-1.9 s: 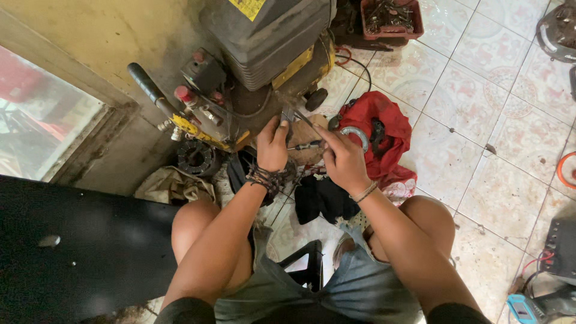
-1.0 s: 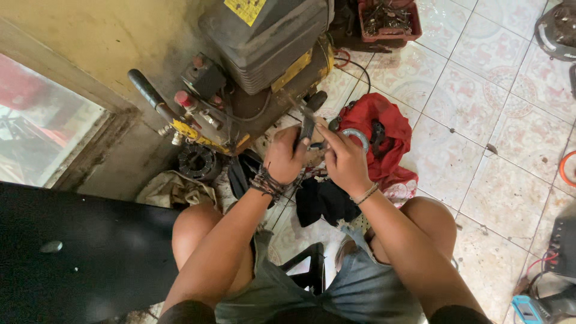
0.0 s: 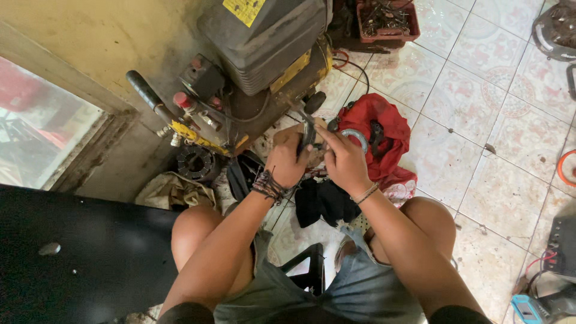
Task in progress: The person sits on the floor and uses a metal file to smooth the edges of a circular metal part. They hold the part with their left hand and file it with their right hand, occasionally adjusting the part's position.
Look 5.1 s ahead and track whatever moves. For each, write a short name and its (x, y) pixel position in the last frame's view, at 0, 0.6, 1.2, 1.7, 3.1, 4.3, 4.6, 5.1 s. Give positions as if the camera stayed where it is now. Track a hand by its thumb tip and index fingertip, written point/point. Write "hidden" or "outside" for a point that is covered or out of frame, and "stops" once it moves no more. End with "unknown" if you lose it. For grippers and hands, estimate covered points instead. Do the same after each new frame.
hacksaw blade: (320, 131) (317, 129) (316, 129) (319, 127) (315, 136) (309, 139) (311, 138) (313, 135)
curved metal brake shoe: (308, 135) (296, 124) (289, 124) (276, 118) (291, 120) (283, 116) (285, 117) (294, 121)
left hand: (312, 143)/(301, 155) (294, 132)/(293, 128) (289, 126)/(290, 130) (269, 127)/(272, 127) (292, 129)/(291, 134) (289, 128)/(285, 127) (290, 127)/(287, 126) (301, 128)/(295, 131)
right hand: (330, 149)/(315, 129) (330, 149)/(313, 127) (330, 150)/(314, 129) (335, 145)/(319, 122) (324, 152)/(312, 130) (322, 159)/(309, 137) (324, 158)/(310, 138) (324, 154)/(311, 132)

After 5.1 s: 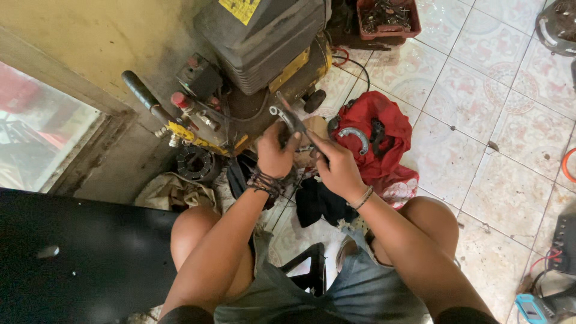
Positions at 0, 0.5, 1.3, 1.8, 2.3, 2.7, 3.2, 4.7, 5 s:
hacksaw blade: (311, 136) (299, 144) (316, 131) (308, 136) (299, 145) (310, 137) (315, 133) stops
curved metal brake shoe: (291, 121) (253, 112) (304, 132) (288, 121) (246, 107) (286, 120) (300, 128) (297, 126) (301, 130)
left hand: (298, 129)/(292, 132) (255, 117)/(259, 128) (311, 142)/(301, 139) (294, 132)/(289, 130) (247, 114)/(250, 119) (293, 129)/(286, 129) (304, 137)/(298, 132) (302, 139)/(295, 131) (308, 141)/(301, 139)
right hand: (321, 154)/(308, 132) (315, 164)/(298, 143) (326, 149)/(315, 126) (320, 154)/(306, 132) (316, 164)/(298, 145) (322, 156)/(307, 135) (323, 151)/(313, 130) stops

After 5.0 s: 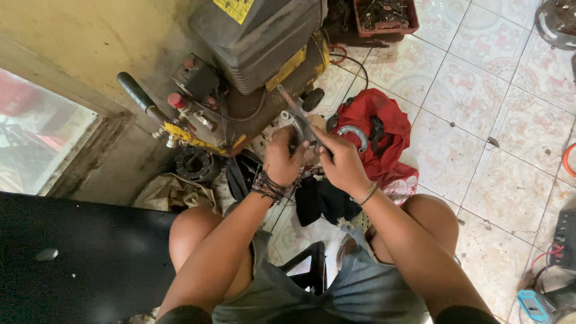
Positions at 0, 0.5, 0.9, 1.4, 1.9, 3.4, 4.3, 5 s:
hacksaw blade: (313, 131) (307, 134) (295, 144) (307, 135) (304, 136) (300, 142) (313, 130) (296, 144)
curved metal brake shoe: (299, 128) (286, 120) (240, 109) (287, 123) (273, 112) (252, 106) (300, 127) (242, 109)
left hand: (306, 139)/(299, 136) (289, 131)/(286, 133) (237, 110)/(237, 114) (295, 129)/(288, 129) (278, 122)/(276, 125) (257, 112)/(260, 118) (308, 143)/(296, 135) (239, 109)/(237, 113)
right hand: (322, 148)/(310, 126) (319, 153)/(305, 130) (316, 165)/(293, 142) (321, 154)/(306, 132) (318, 155)/(303, 133) (314, 161)/(299, 141) (322, 150)/(310, 126) (315, 164)/(294, 143)

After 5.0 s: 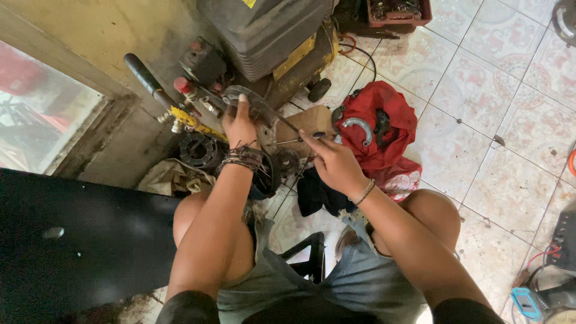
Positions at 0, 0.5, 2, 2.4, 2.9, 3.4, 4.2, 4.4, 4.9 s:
hacksaw blade: (301, 134) (307, 132) (303, 135) (313, 130) (300, 136) (306, 130) (315, 125) (304, 133) (299, 135)
curved metal brake shoe: (248, 97) (278, 112) (272, 116) (300, 122) (246, 98) (275, 108) (290, 106) (256, 96) (249, 100)
left hand: (245, 96)/(242, 100) (286, 111)/(282, 113) (268, 114)/(273, 121) (304, 129)/(298, 131) (234, 101)/(242, 106) (282, 111)/(278, 113) (297, 113)/(291, 113) (254, 102)/(254, 107) (230, 98)/(240, 109)
right hand: (320, 155)/(300, 133) (322, 151)/(303, 128) (319, 157)/(298, 134) (324, 149)/(308, 124) (318, 157)/(297, 134) (320, 153)/(304, 129) (328, 146)/(314, 122) (323, 156)/(301, 130) (320, 155)/(299, 136)

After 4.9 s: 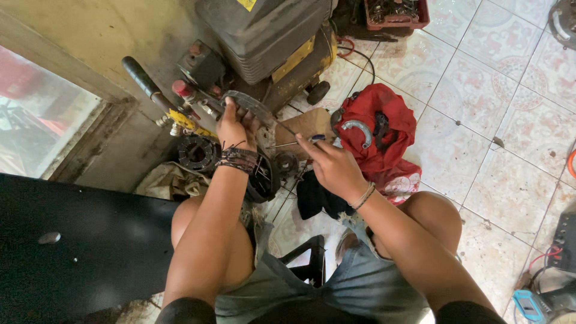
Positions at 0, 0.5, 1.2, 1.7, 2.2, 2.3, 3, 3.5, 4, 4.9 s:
hacksaw blade: (298, 138) (299, 138) (370, 110) (425, 96) (464, 87) (464, 86) (417, 91) (397, 103) (418, 111) (455, 124)
curved metal brake shoe: (248, 103) (261, 110) (311, 133) (332, 148) (371, 125) (371, 125) (380, 131) stops
curved brake shoe with dark lining: (337, 117) (337, 117) (337, 117) (337, 117) (337, 117) (337, 117) (337, 117) (334, 122) (335, 122) (342, 100)
left hand: (229, 100)/(239, 111) (249, 105)/(257, 116) (314, 146)/(304, 145) (344, 139)/(340, 134) (380, 130)/(363, 129) (381, 130)/(365, 132) (345, 125)/(336, 117) (336, 128)/(334, 122) (337, 128)/(335, 129) (342, 107)/(339, 97)
right hand: (319, 158)/(298, 139) (317, 157)/(296, 137) (367, 118)/(375, 90) (425, 92)/(436, 78) (471, 85)/(475, 80) (471, 83)/(475, 79) (420, 88)/(426, 79) (398, 97)/(403, 97) (417, 113)/(428, 102) (457, 122)/(471, 108)

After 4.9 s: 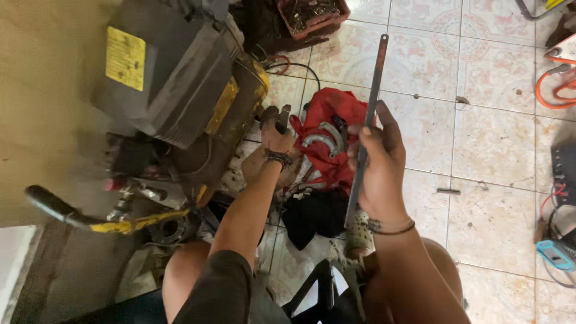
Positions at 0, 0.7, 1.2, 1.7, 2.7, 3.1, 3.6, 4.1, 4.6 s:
hacksaw blade: (367, 131) (323, 126) (292, 163) (271, 176) (254, 196) (256, 181) (261, 178) stops
curved brake shoe with dark lining: (284, 119) (289, 125) (266, 150) (253, 168) (233, 160) (243, 147) (254, 148) stops
left hand: (285, 126)/(278, 118) (297, 147)/(287, 117) (259, 163)/(261, 156) (241, 181)/(246, 187) (224, 168)/(225, 172) (235, 162)/(236, 165) (251, 165)/(246, 162) (248, 167)/(243, 164) (242, 164)/(235, 154)
right hand: (365, 131)/(378, 107) (326, 155)/(332, 119) (304, 192)/(298, 148) (283, 192)/(269, 156) (270, 211)/(255, 176) (277, 206)/(252, 175) (281, 206)/(256, 173) stops

